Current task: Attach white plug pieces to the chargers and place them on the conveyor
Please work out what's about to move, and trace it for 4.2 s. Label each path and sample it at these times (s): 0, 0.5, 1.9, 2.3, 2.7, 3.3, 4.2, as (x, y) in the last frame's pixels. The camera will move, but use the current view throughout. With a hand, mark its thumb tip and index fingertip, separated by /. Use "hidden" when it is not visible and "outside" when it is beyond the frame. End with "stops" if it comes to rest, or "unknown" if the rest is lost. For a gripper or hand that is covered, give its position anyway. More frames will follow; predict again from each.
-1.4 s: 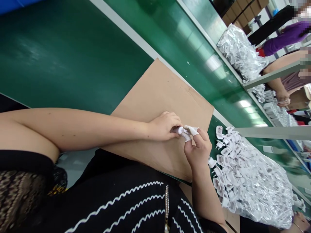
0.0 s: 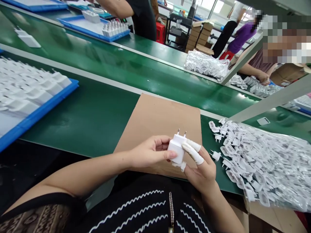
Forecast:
white charger body: (176, 151) (175, 165) (173, 87) (167, 84) (172, 81) stops
white charger body: hidden hidden hidden (250, 110) (250, 110) (250, 110) (239, 112)
white two-pin plug piece: (216, 155) (216, 155) (217, 159) (194, 128) (187, 131) (182, 131) (180, 132)
left hand: (179, 155)/(182, 147) (170, 178)/(176, 138) (166, 91)/(164, 81) (164, 93)/(152, 77) (177, 113)/(174, 104) (187, 113)/(187, 104) (225, 117)/(229, 108)
right hand: (182, 156)/(185, 144) (178, 164)/(188, 148) (218, 159)/(216, 150) (192, 130)/(190, 124) (185, 130)/(183, 126) (182, 134)/(180, 132) (183, 137)/(179, 134)

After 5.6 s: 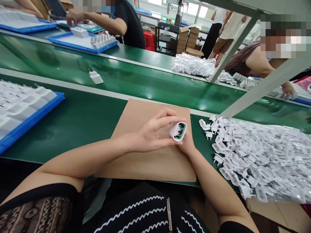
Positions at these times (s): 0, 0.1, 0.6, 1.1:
white charger body: (178, 131) (174, 130) (161, 134) (154, 135)
white two-pin plug piece: hidden hidden (177, 130) (165, 136)
left hand: (179, 142)/(189, 120) (175, 141)/(184, 121) (167, 145)/(171, 128) (165, 141)/(166, 139)
right hand: (171, 133)/(170, 129) (176, 130)/(176, 125) (176, 129)/(177, 127) (168, 137)/(163, 132)

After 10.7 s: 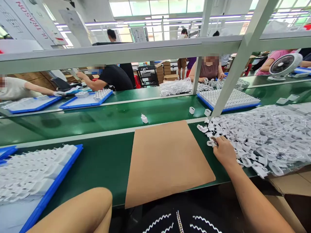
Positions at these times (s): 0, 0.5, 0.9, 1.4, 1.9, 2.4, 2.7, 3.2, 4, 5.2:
white charger body: (192, 111) (192, 111) (185, 111) (175, 147) (164, 150) (156, 153) (154, 152) (156, 152) (103, 124) (103, 124)
white two-pin plug piece: (212, 142) (195, 147) (199, 148) (194, 149) (179, 146) (172, 150) (172, 150) (174, 151) hidden hidden
white charger body: (207, 113) (207, 113) (207, 113) (207, 113) (207, 113) (207, 113) (207, 113) (207, 113) (207, 113) (172, 153)
white two-pin plug piece: hidden hidden hidden hidden hidden hidden hidden hidden (204, 134) (183, 148)
right hand: (217, 145)/(212, 141) (194, 148)/(194, 146) (196, 147)/(195, 145) (191, 151)/(192, 144) (178, 147)/(178, 144) (180, 149)/(175, 153) (181, 147)/(176, 151) (179, 149)/(174, 149) (203, 135)/(202, 133) (183, 151)/(182, 144)

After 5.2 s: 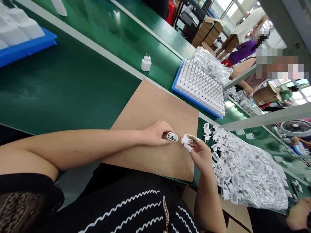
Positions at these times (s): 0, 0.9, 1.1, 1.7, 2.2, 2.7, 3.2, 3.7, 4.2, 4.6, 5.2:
white charger body: (172, 137) (170, 136) (170, 137) (169, 138) (165, 132) (165, 106) (195, 103) (185, 94) (178, 87) stops
white two-pin plug piece: (185, 140) (172, 135) (171, 135) (171, 135) hidden hidden hidden hidden hidden hidden hidden
white charger body: hidden hidden hidden hidden (238, 121) (238, 121) (238, 121) (238, 121) (227, 116) (203, 142) (178, 136)
white two-pin plug piece: hidden hidden hidden hidden (207, 134) (205, 134) (196, 135) (196, 136) (208, 135) (199, 136) (180, 135)
left hand: (172, 144)/(174, 137) (171, 141)/(171, 139) (171, 141)/(170, 139) (171, 141)/(170, 139) (174, 140)/(175, 132) (178, 113)/(177, 109) (203, 106)/(203, 104) (198, 103)/(202, 94) (207, 114)/(209, 111) (185, 140)/(185, 134) (181, 140)/(180, 138)
right hand: (185, 144)/(187, 136) (179, 140)/(173, 133) (181, 139)/(174, 131) (180, 140)/(174, 142) (201, 133)/(206, 127) (205, 137)/(205, 132) (194, 135)/(195, 129) (195, 136)/(195, 130) (212, 134)/(208, 131) (198, 138)/(199, 132) (190, 140)/(182, 136)

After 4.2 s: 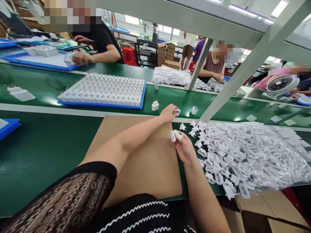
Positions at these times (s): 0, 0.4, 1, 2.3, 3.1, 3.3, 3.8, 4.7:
white charger body: (176, 111) (143, 149) (122, 154) (140, 103) (125, 103) stops
white two-pin plug piece: (173, 136) (163, 141) (148, 149) hidden hidden hidden hidden hidden
white charger body: (194, 111) (194, 111) (194, 111) (194, 111) (149, 111) (129, 138) (125, 151) (124, 151)
white two-pin plug piece: hidden hidden hidden (183, 139) (171, 145) (167, 146) (156, 145) (145, 147)
left hand: (177, 115)/(177, 112) (155, 151)/(155, 145) (151, 153)/(150, 152) (145, 107)/(144, 103) (165, 111)/(166, 106) (157, 133)/(159, 124) (147, 151)/(148, 147) (146, 152)/(146, 152)
right hand: (175, 133)/(175, 132) (162, 144)/(163, 138) (158, 149)/(150, 149) (180, 140)/(184, 134) unknown

